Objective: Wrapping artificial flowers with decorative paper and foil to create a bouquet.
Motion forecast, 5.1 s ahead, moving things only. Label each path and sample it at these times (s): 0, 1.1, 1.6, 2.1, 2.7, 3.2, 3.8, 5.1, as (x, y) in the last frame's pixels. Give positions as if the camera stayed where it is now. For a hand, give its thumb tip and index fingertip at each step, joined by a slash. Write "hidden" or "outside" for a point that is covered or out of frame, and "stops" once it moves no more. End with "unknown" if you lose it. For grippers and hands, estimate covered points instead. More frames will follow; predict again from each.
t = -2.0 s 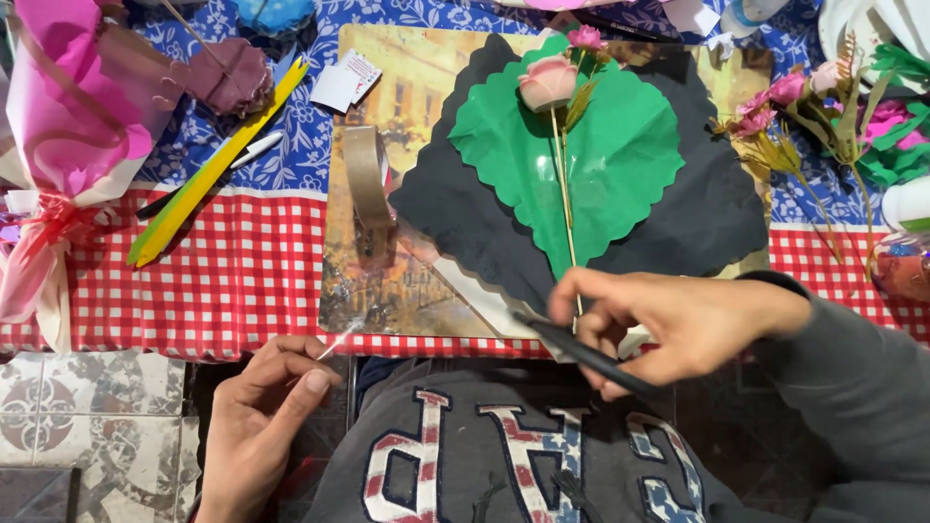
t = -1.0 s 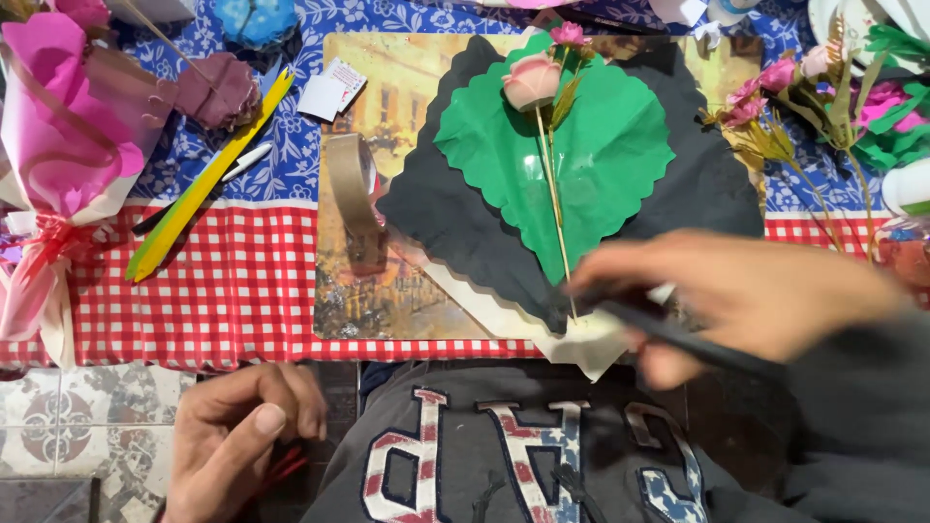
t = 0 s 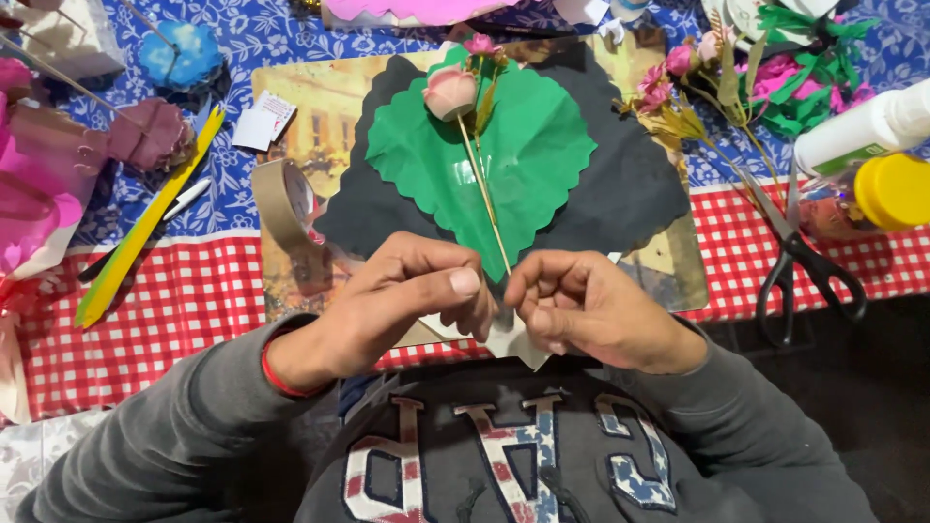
flower bouquet in green, black and white paper: (484, 182) (481, 183) (485, 179) (496, 171) (507, 168) stops
piece of clear tape: (497, 301) (631, 192) (610, 190) (614, 159) (575, 153) (562, 157) stops
left hand: (469, 278)/(472, 329) (388, 316)/(421, 274) (447, 247)/(465, 231) (483, 232)/(487, 228) (482, 224)/(493, 215) (451, 193)/(471, 188) (461, 178)/(463, 166) (394, 77)/(401, 73)
right hand: (537, 318)/(514, 307) (547, 283)/(615, 201) (544, 280)/(601, 199) (518, 275)/(598, 174) (506, 249)/(572, 158) (514, 249)/(565, 165) stops

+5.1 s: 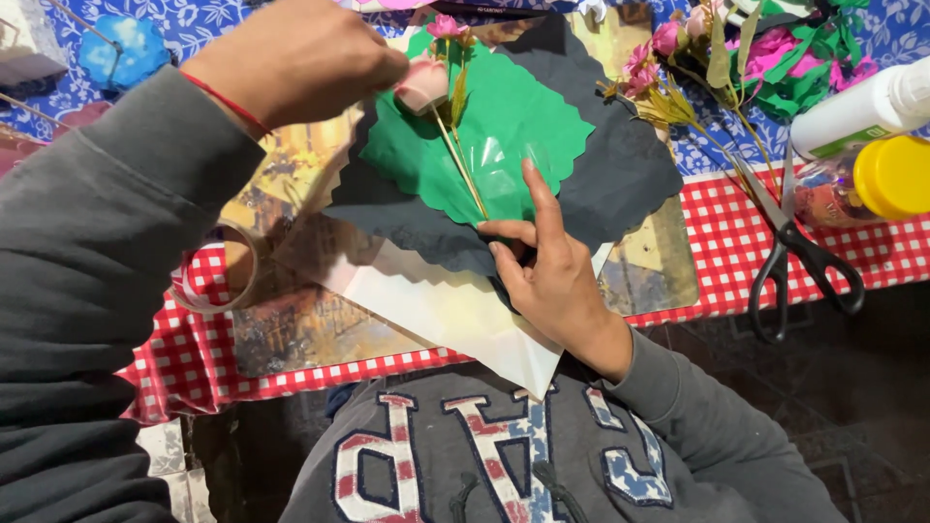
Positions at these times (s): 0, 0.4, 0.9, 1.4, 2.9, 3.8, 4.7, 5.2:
flower bouquet in green, black and white paper: (487, 167) (486, 165) (490, 164) (493, 160) (480, 162) (477, 168) (465, 175) (490, 164)
piece of clear tape: (532, 157) (534, 155) (546, 158) (531, 172) (519, 203) (534, 196) (515, 184) (517, 163)
left hand: (370, 81)/(377, 78) (416, 267)/(433, 239) (454, 193)/(447, 186) (447, 205)/(454, 187) (344, 286)/(355, 245) (362, 226)/(394, 206) (404, 273)/(393, 232) (445, 251)/(447, 213)
right hand: (499, 247)/(536, 162) (498, 244)/(537, 158) (483, 268)/(546, 164) (473, 283)/(532, 179) (484, 282)/(520, 209) (494, 275)/(542, 198) (490, 267)/(513, 192) (491, 256)/(524, 173)

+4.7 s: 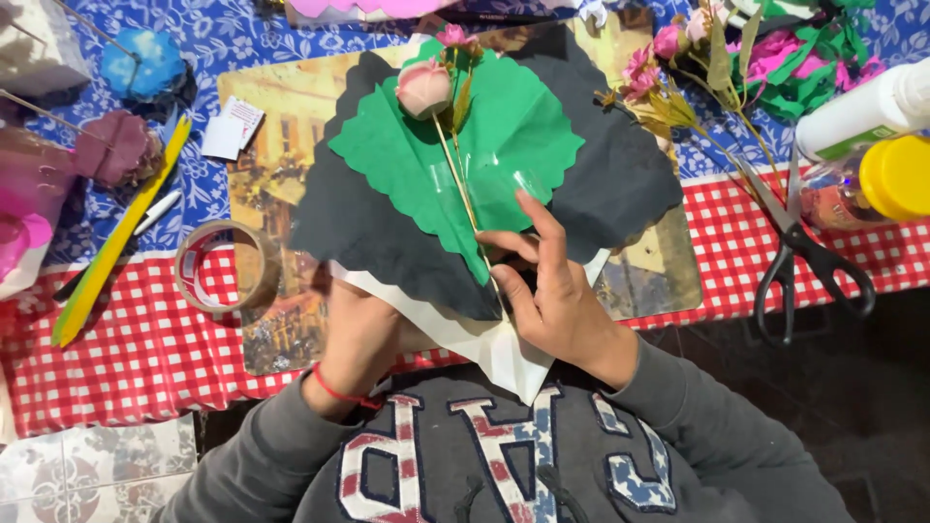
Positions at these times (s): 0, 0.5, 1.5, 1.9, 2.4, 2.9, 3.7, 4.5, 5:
flower bouquet in green, black and white paper: (477, 177) (502, 166) (503, 164) (502, 163) (506, 163) (508, 165) (520, 152) (516, 154) (509, 156)
piece of clear tape: (526, 186) (528, 165) (530, 173) (539, 166) (571, 141) (541, 196) (613, 157) (609, 171) (532, 219)
left hand: (415, 273)/(405, 232) (456, 252)/(459, 214) (476, 278)/(474, 252) (474, 284)/(478, 228) (472, 281)/(483, 219) (415, 156)/outside (421, 137)/(434, 112) (402, 114)/(431, 129) (391, 122)/(422, 132)
right hand: (500, 268)/(523, 194) (501, 258)/(535, 175) (495, 320)/(547, 180) (509, 304)/(552, 177) (527, 246)/(579, 154) (525, 275)/(542, 203) (536, 271)/(615, 168) (546, 273)/(608, 181) (537, 286)/(524, 227)

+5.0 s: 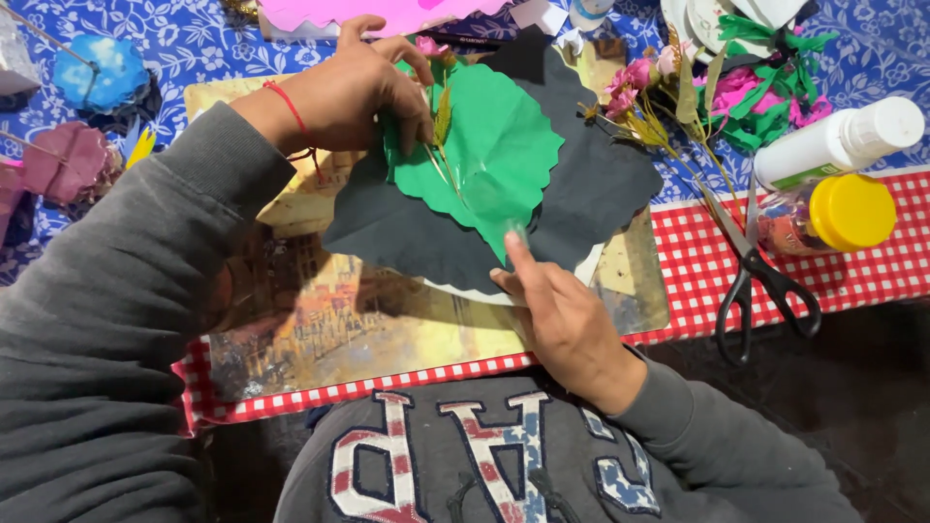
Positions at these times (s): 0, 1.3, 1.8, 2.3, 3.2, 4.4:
piece of clear tape: (514, 232) (526, 225) (544, 210) (582, 189) (577, 187) (545, 215)
left hand: (374, 141)/(405, 151) (452, 264)/(471, 219) (442, 235)/(437, 219) (460, 206)/(471, 198) (450, 207)/(459, 196) (399, 156)/(418, 159)
right hand: (519, 297)/(509, 239) (521, 299)/(529, 227) (516, 282)/(548, 212) (528, 265)/(583, 196) (516, 266)/(579, 192) (529, 281)/(531, 233)

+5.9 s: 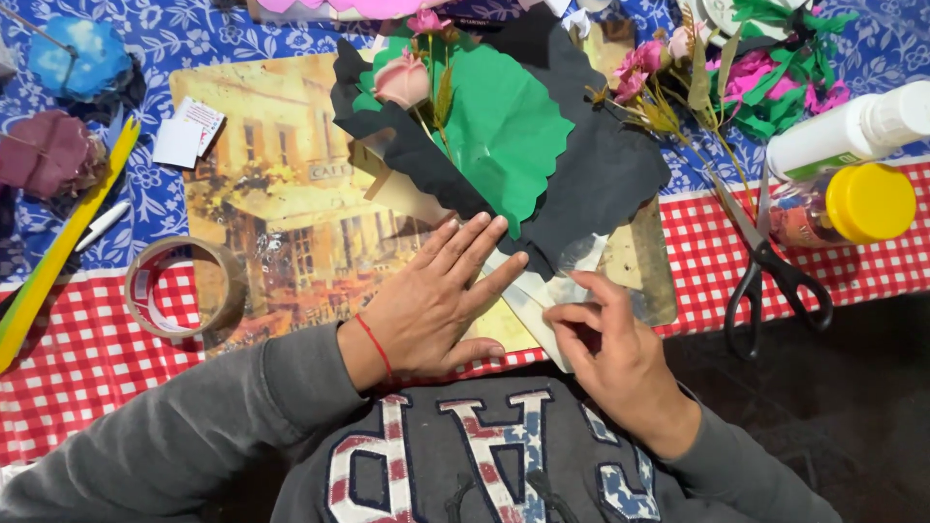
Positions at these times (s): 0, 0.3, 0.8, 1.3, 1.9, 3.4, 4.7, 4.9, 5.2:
piece of clear tape: (570, 266) (603, 295) (509, 261) (504, 257) (496, 262) hidden hidden hidden hidden
left hand: (508, 352)/(520, 253) (506, 348)/(528, 264) (507, 349)/(524, 286) (507, 343)/(531, 278) (504, 345)/(527, 279) (480, 274)/(499, 252) (501, 257)/(530, 247) (502, 257)/(540, 248) (501, 257)/(506, 253)
right hand: (562, 326)/(581, 276) (602, 312)/(612, 281) (510, 266)/(525, 266) (505, 256)/(540, 249) (494, 262)/(539, 249) (520, 317)/(523, 254) (542, 305)/(527, 254) (546, 299)/(529, 258) (516, 304)/(531, 268)

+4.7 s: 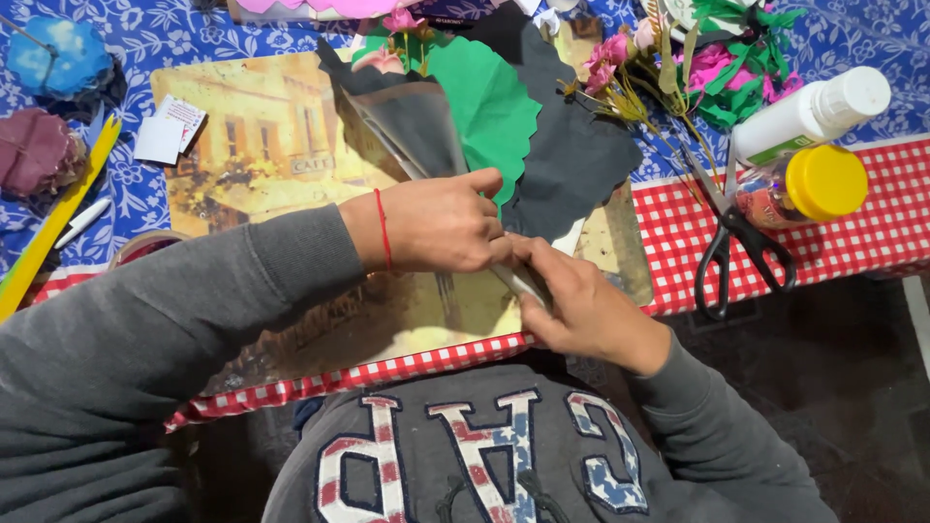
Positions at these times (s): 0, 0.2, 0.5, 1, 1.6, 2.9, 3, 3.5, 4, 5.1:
left hand: (482, 251)/(511, 240) (483, 250)/(522, 240) (482, 251)/(487, 246) (487, 239)/(483, 233) (458, 245)/(454, 235) (497, 298)/(501, 212) (492, 302)/(481, 205) (496, 305)/(492, 217) (498, 324)/(500, 221) (500, 338)/(517, 243)
right hand: (524, 299)/(509, 247) (529, 292)/(510, 251) (498, 299)/(513, 261) (507, 281)/(500, 257) (500, 300)/(496, 267) (498, 333)/(495, 255) (493, 338)/(492, 254) (492, 341)/(493, 257) (490, 348)/(499, 255) (527, 223)/(534, 203)

